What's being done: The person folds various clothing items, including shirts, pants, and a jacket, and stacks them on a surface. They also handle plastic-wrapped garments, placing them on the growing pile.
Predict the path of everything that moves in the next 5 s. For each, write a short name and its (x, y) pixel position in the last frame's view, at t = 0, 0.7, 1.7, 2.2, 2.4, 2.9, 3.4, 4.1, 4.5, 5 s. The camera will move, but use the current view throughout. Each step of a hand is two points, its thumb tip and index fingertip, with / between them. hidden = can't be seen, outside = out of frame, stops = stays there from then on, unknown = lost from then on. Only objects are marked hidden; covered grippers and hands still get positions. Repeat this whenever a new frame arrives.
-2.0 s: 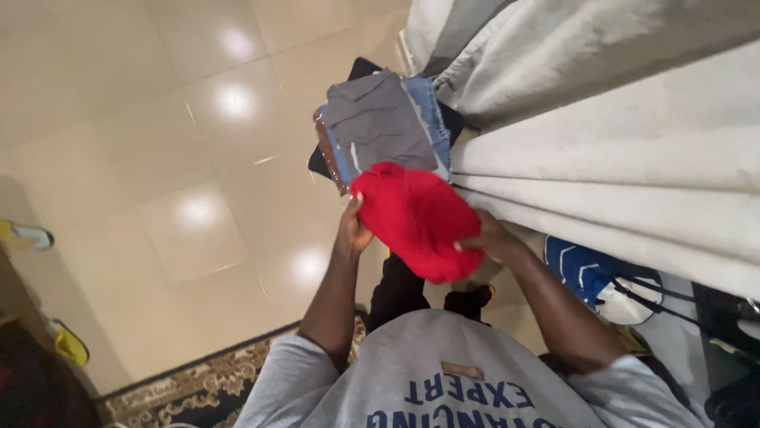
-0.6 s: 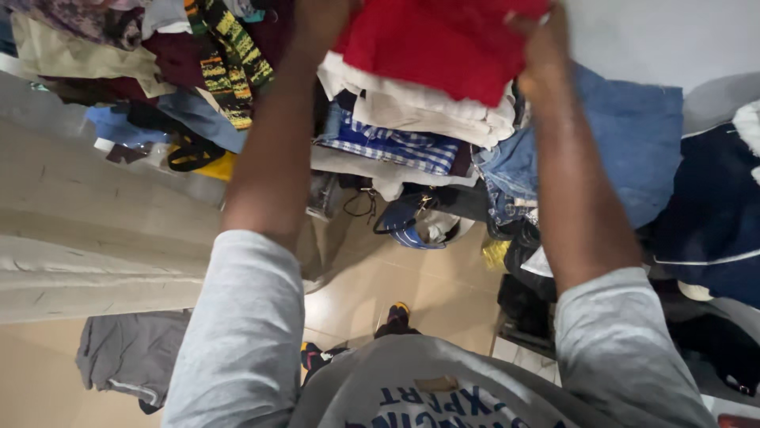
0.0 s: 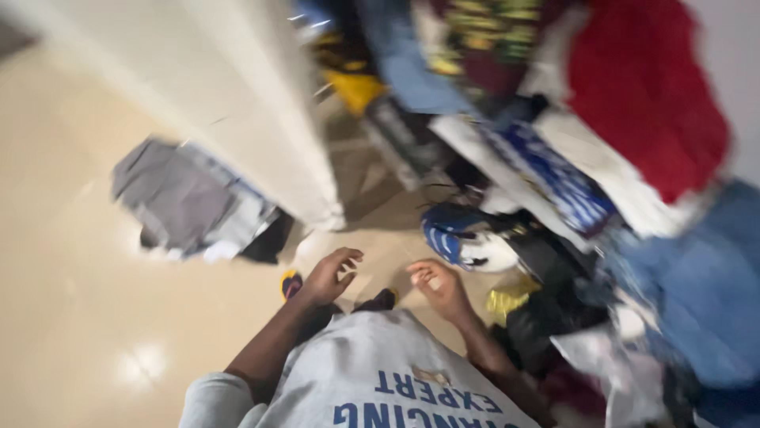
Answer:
dark gray garment: (172, 196) (172, 196) (199, 274) (409, 260) (547, 220) (715, 77) (672, 86) stops
light gray garment: hidden hidden (182, 197) (182, 197) (182, 197) (182, 197) (182, 197) (173, 185) (182, 183) (172, 235)
left hand: (352, 274)/(360, 253) (199, 245)/(173, 230) (211, 281)/(209, 250) (358, 219)/(358, 205) (489, 140)/(479, 90) (648, 84)/(677, 28) (486, 200)/(499, 184) (188, 230)/(170, 212) (185, 208)/(180, 187) (142, 229)/(144, 206)
right hand: (417, 275)/(415, 267) (225, 223)/(226, 200) (230, 266)/(228, 257) (471, 279)/(481, 267) (657, 244)/(673, 251) (651, 116)/(703, 76) (488, 209)/(501, 193) (221, 214)/(217, 195) (215, 196)/(223, 181) (208, 222)/(198, 207)

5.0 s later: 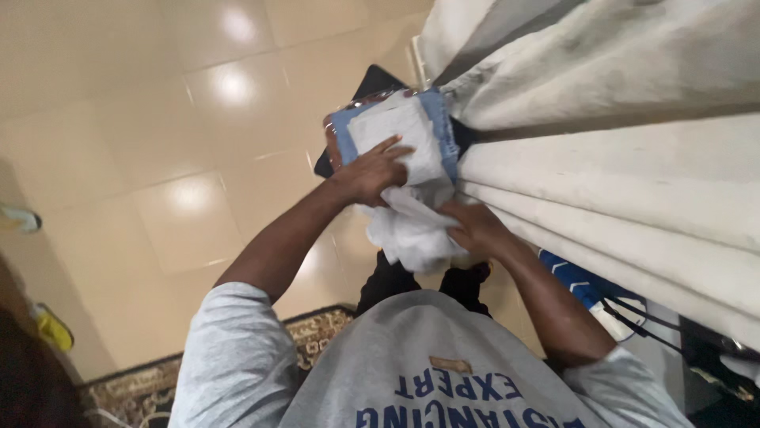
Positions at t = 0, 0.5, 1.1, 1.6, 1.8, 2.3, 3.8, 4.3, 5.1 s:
light gray garment: (413, 228) (547, 327) outside outside outside stops
light gray folded garment: (392, 131) (392, 131) (392, 131) (392, 131) (392, 131) (392, 131) (461, 233) (607, 334) outside
left hand: (384, 206)/(398, 185) (504, 296)/(520, 280) outside outside outside (515, 286)/(523, 273) (430, 228)/(441, 200) (602, 340)/(605, 309) outside
right hand: (451, 232)/(442, 208) (580, 369)/(580, 349) outside outside outside (558, 320)/(551, 302) (490, 250)/(489, 226) (672, 383)/(699, 363) outside

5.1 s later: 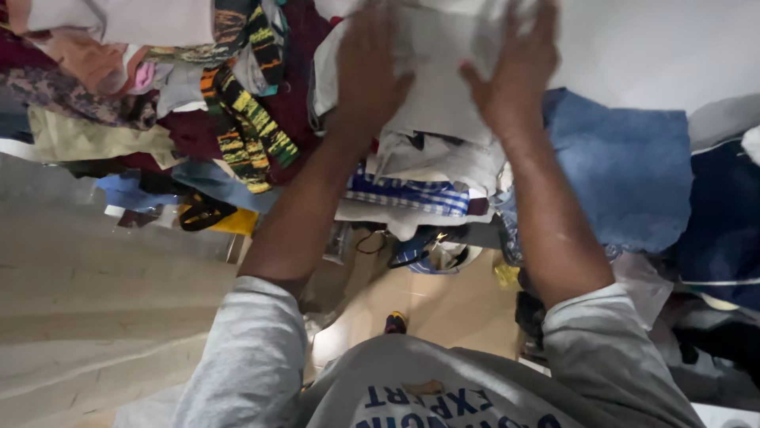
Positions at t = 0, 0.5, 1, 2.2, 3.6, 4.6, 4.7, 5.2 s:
pale gray garment: (148, 411) (148, 411) (148, 411) (158, 400) (403, 181) (426, 58) (445, 142) (445, 142)
left hand: (411, 71)/(389, 6) (418, 99)/(402, 45) (293, 350)/(285, 331) (165, 416)/(167, 422) (334, 207)/(347, 192) (417, 80)/(393, 26) (414, 122)/(396, 78) (265, 395)/(261, 384)
right hand: (464, 67)/(516, 4) (418, 124)/(442, 72) (303, 358)/(288, 345) (212, 417)/(192, 396) (482, 212)/(484, 183) (425, 94)/(440, 40) (417, 128)/(438, 76) (308, 381)/(289, 374)

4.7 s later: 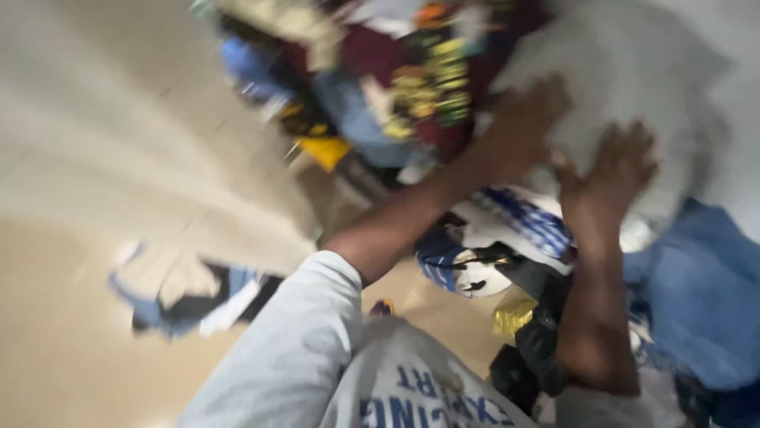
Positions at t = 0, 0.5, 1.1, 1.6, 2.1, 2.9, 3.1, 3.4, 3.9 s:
beige garment: (166, 276) (166, 276) (183, 264) (169, 258) (239, 302) (623, 121) (617, 104) (611, 104) (616, 138)
left hand: (553, 157)/(565, 109) (274, 317)/(275, 306) (172, 294)/(144, 295) (139, 274)/(111, 263) (198, 308)/(192, 287) (576, 24)/outside (610, 52)/(623, 3) (606, 56)/(619, 1) (404, 288)/(415, 263)
right hand: (555, 164)/(606, 129) (319, 325)/(305, 311) (185, 289)/(176, 269) (155, 251)/(152, 242) (228, 298)/(213, 279) outside (697, 118)/outside (619, 128)/(671, 82) (424, 272)/(419, 259)

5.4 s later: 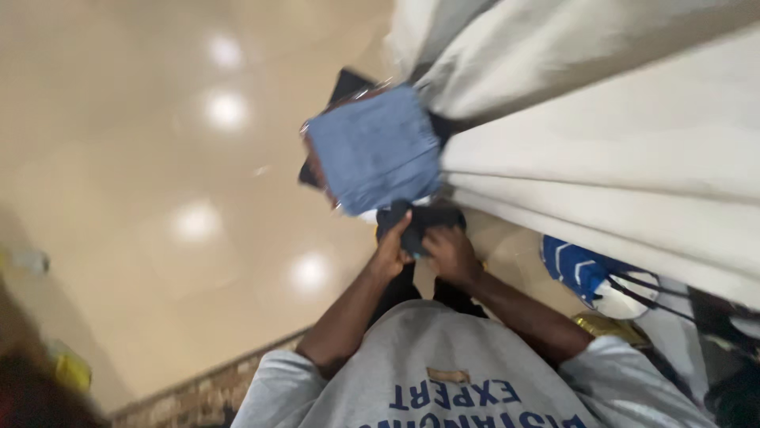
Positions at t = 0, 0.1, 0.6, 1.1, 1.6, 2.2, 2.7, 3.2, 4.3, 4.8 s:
small black garment: (420, 226) (447, 243) (663, 351) outside outside hidden hidden hidden hidden outside
blue denim garment: (374, 149) (374, 149) (374, 149) (374, 149) (374, 149) (374, 149) (376, 151) (387, 149) (661, 392) outside
left hand: (410, 216)/(418, 220) (434, 237)/(438, 234) (622, 335)/(627, 319) outside outside (548, 309)/(560, 296) (348, 191)/(325, 181) (373, 174)/(360, 158) outside outside
right hand: (432, 262)/(425, 243) (455, 274)/(450, 258) (680, 365)/(662, 344) outside outside (561, 317)/(552, 300) (413, 217)/(411, 205) (423, 250)/(419, 236) outside/(679, 414) unknown

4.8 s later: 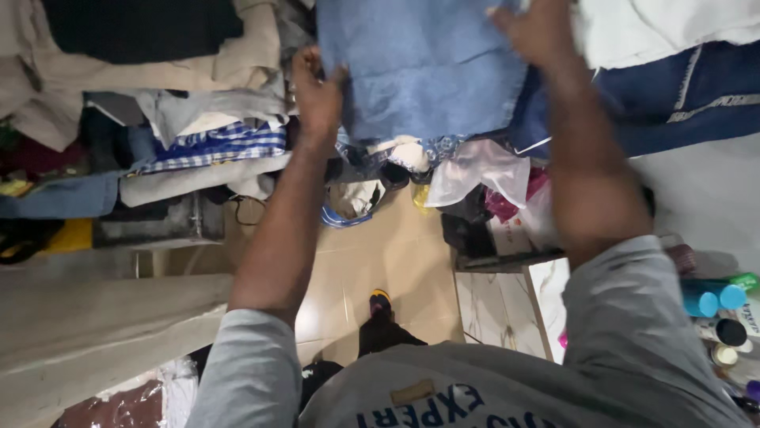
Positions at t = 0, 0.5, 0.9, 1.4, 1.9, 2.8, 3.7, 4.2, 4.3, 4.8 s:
blue denim garment: (422, 65) (415, 97) stops
plastic-wrapped brown garment: (119, 407) (119, 407) (119, 407) (140, 411) (156, 398) (223, 406) (406, 80) (423, 26) (426, 25) (403, 6)
left hand: (343, 72)/(319, 45) (336, 244)/(326, 215) (254, 398)/(245, 386) outside outside outside (302, 116)/(287, 70) (401, 31)/outside (402, 33)/outside (322, 283)/(305, 257)

